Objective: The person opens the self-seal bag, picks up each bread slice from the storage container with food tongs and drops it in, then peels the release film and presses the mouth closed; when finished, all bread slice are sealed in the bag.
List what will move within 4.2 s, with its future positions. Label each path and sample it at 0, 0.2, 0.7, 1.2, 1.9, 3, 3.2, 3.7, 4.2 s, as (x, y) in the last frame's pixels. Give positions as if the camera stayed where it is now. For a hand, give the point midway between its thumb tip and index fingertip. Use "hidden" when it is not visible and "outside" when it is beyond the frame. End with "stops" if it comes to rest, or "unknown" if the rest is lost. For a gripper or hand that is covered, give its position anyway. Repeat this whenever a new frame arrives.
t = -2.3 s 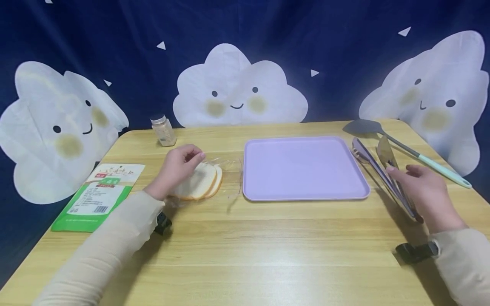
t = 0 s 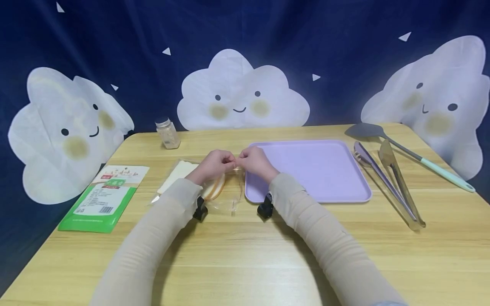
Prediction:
thin clear release film strip: (241, 183) (241, 183) (238, 183) (237, 182) (236, 181) (250, 192) (251, 196) (256, 202) (268, 216)
left hand: (233, 166) (233, 166) (234, 166) (232, 163) (233, 164) (226, 159) (226, 158) (227, 157) (225, 153)
right hand: (238, 164) (240, 164) (238, 165) (237, 159) (238, 163) (266, 187) (271, 192) (285, 207) (305, 219)

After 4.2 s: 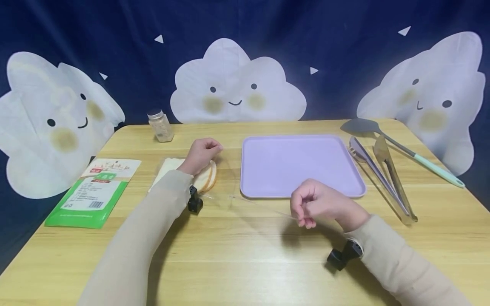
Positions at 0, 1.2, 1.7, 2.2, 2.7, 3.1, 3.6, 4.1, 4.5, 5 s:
clear self-seal bag with bread slices: (196, 178) (196, 177) (197, 176) (194, 172) (187, 160) (191, 156) (195, 155) (202, 148) (217, 144) (258, 147)
thin clear release film strip: (266, 213) (292, 202) (293, 212) stops
left hand: (220, 148) (220, 148) (219, 147) (212, 139) (190, 113) (189, 106) (191, 103) (185, 92) (192, 81) (221, 97)
right hand: (303, 215) (326, 211) (331, 201) (313, 180) (286, 189) (249, 189) (234, 169) (246, 152) (265, 131) (291, 110)

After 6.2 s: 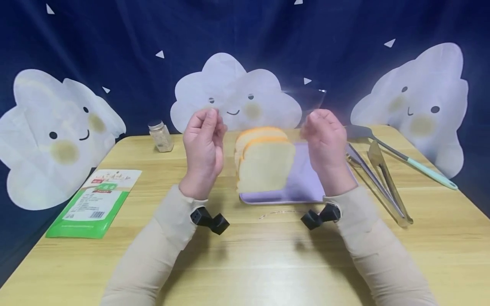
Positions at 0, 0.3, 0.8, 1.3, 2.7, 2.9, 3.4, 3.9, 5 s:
clear self-seal bag with bread slices: (265, 153) (264, 157) (269, 154) (273, 162) (278, 170) (277, 171) (278, 178) (277, 175) (272, 162)
left hand: (214, 110) (214, 114) (217, 119) (222, 129) (220, 135) (220, 140) (218, 142) (223, 144) (225, 128)
right hand: (312, 116) (311, 115) (318, 114) (324, 113) (337, 124) (339, 128) (345, 133) (336, 137) (330, 124)

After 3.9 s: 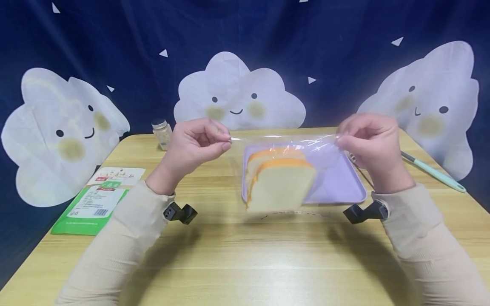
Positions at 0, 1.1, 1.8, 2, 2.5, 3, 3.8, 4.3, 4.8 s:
clear self-seal bag with bread slices: (279, 177) (274, 163) (264, 171) (264, 172) (264, 175) (250, 171) (251, 166) (237, 154) (203, 174)
left hand: (225, 144) (227, 128) (255, 127) (257, 128) (256, 130) (246, 122) (219, 116) (181, 112) (149, 126)
right hand: (340, 139) (334, 125) (290, 124) (266, 138) (261, 148) (277, 149) (300, 143) (278, 122) (235, 140)

